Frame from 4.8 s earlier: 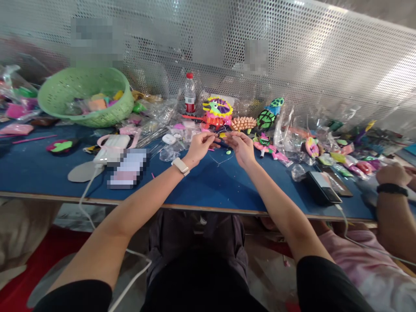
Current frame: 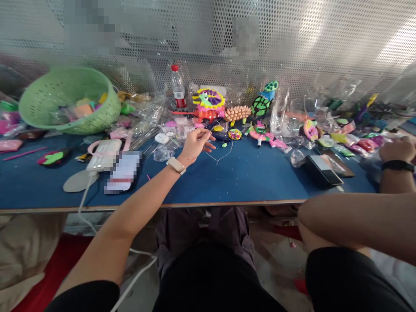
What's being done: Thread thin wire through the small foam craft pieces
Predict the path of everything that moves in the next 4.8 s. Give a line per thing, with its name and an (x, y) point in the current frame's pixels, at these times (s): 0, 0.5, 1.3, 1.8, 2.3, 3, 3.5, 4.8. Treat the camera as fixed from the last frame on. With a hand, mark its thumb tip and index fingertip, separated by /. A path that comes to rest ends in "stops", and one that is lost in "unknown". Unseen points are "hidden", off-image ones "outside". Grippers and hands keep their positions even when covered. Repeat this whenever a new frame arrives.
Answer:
thin silver wire: (222, 158) (220, 150) (224, 153) stops
left hand: (212, 132)/(211, 134) (206, 124)/(204, 128) (218, 135)/(212, 142) (220, 142)/(216, 143) (221, 142)/(214, 144) (223, 143)/(215, 145) (221, 142)/(213, 146) (218, 137)/(211, 141)

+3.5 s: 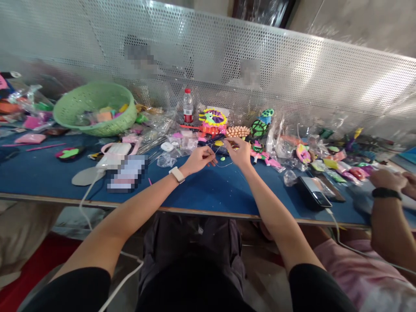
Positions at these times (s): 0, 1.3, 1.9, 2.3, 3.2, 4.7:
thin silver wire: (224, 166) (223, 165) (226, 169) (227, 167) (224, 175) (220, 180)
right hand: (225, 141)/(222, 142) (222, 145)/(220, 138) (220, 145)/(223, 145) (225, 139)/(227, 146) (215, 148)/(213, 147) (213, 150)/(213, 152)

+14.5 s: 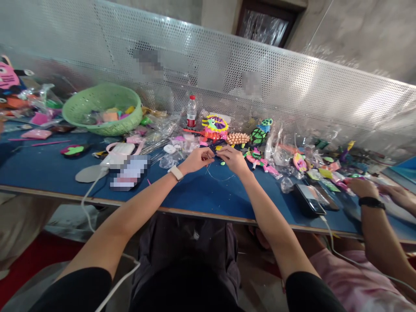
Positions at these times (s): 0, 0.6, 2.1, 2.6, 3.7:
thin silver wire: (221, 180) (219, 181) (218, 173) (213, 175) (213, 175)
left hand: (216, 161)/(212, 159) (215, 159)/(214, 157) (205, 154)/(203, 155) (144, 170)/(136, 157) (166, 160)/(174, 160)
right hand: (217, 154)/(213, 156) (214, 155)/(215, 156) (221, 147)/(224, 152) (219, 149)/(222, 154) (219, 149)/(221, 154)

